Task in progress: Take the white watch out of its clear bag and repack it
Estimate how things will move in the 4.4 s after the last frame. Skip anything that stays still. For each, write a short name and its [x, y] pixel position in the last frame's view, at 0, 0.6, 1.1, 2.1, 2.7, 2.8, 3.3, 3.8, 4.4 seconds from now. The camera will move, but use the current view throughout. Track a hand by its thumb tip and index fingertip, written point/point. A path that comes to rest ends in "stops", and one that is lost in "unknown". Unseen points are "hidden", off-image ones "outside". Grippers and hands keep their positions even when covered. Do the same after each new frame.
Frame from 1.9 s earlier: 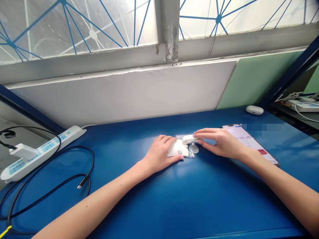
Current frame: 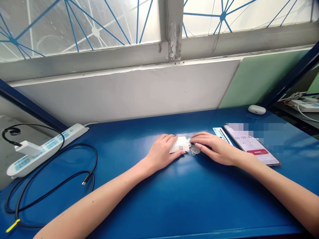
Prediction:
right hand: [198, 146]/[188, 143] [197, 147]/[187, 133] [196, 144]/[190, 137] [192, 150]/[185, 145] [192, 149]/[183, 145] [191, 151]/[183, 146] [186, 160]/[183, 146] [183, 165]/[180, 148] [196, 142]/[185, 138]

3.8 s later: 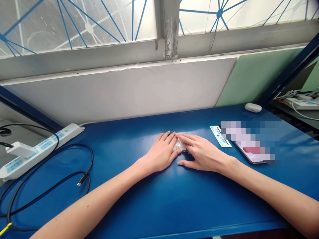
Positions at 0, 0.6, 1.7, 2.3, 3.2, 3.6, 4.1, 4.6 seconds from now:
white wristwatch: hidden hidden [190, 139] [185, 142] stops
clear plastic bag with white label: [180, 145] [181, 144] [189, 141] [186, 146] stops
left hand: [181, 150]/[179, 137] [181, 151]/[180, 138] [180, 156]/[176, 127] [182, 163]/[180, 130] [185, 164]/[180, 137] stops
right hand: [180, 164]/[177, 147] [194, 141]/[183, 137] [198, 129]/[195, 131] [193, 133]/[187, 133] [194, 160]/[185, 133] [197, 160]/[187, 132] stops

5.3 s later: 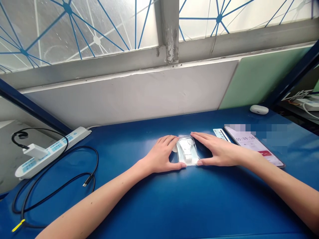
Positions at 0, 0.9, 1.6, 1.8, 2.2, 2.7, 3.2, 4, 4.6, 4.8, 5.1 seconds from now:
left hand: [186, 168]/[182, 139] [186, 168]/[182, 140] [186, 167]/[181, 139] [185, 166]/[180, 138] [179, 158]/[180, 137] [183, 160]/[184, 139] stops
right hand: [200, 164]/[192, 134] [200, 163]/[192, 134] [200, 163]/[190, 135] [200, 163]/[190, 135] [198, 153]/[190, 135] [196, 154]/[189, 137] [199, 158]/[190, 137] [204, 157]/[194, 135] stops

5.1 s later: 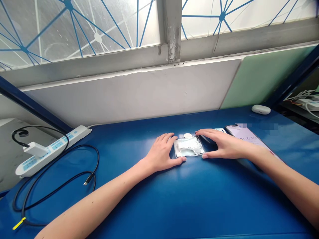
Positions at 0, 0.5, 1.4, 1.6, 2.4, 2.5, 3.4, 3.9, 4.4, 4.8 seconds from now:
left hand: [185, 160]/[178, 138] [181, 150]/[181, 142] [182, 156]/[180, 138] [182, 155]/[180, 138] [183, 155]/[180, 139] [183, 155]/[179, 139] [186, 158]/[178, 138] stops
right hand: [205, 157]/[195, 134] [202, 148]/[192, 140] [200, 142]/[194, 135] [203, 151]/[195, 133] [203, 155]/[194, 134] [203, 155]/[195, 134] [202, 156]/[194, 134] [202, 155]/[194, 134] [202, 155]/[194, 134] [201, 150]/[194, 134]

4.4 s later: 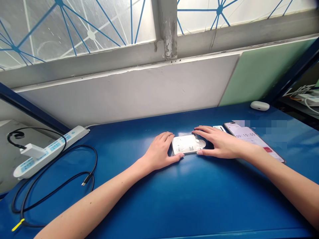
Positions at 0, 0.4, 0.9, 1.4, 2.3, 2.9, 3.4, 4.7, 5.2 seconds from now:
left hand: [183, 156]/[177, 137] [183, 156]/[177, 137] [184, 156]/[177, 138] [183, 155]/[178, 139] [180, 154]/[177, 140] [177, 153]/[175, 141] [176, 154]/[175, 140] [180, 153]/[177, 140] [180, 153]/[177, 140]
right hand: [200, 153]/[192, 132] [199, 148]/[192, 133] [194, 144]/[188, 135] [198, 142]/[187, 134] [199, 140]/[188, 136] [199, 142]/[193, 139] [197, 144]/[193, 143] [202, 142]/[199, 140] [196, 148]/[191, 140]

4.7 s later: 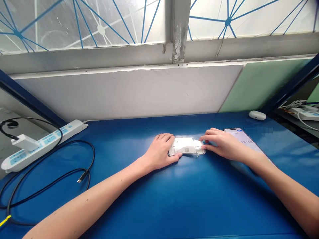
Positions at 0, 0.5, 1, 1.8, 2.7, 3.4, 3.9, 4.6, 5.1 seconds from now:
white wristwatch: [196, 144] [198, 143] [202, 145] [211, 122] [204, 144] [188, 129] [187, 130] [183, 128] [181, 128]
clear plastic bag with white label: [185, 146] [184, 146] [185, 147] [186, 148] [193, 146] stops
left hand: [181, 154]/[179, 142] [181, 155]/[178, 141] [181, 156]/[178, 142] [181, 157]/[177, 139] [186, 151]/[190, 140] [198, 143]/[202, 150] [195, 144]/[199, 154] [190, 140]/[199, 148] [189, 137]/[198, 148]
right hand: [203, 145]/[200, 144] [197, 151]/[192, 143] [199, 151]/[196, 144] [222, 120]/[215, 118] [197, 145]/[199, 142] [186, 116]/[174, 122] [188, 117]/[175, 120] [186, 110]/[167, 117] [185, 110]/[168, 118]

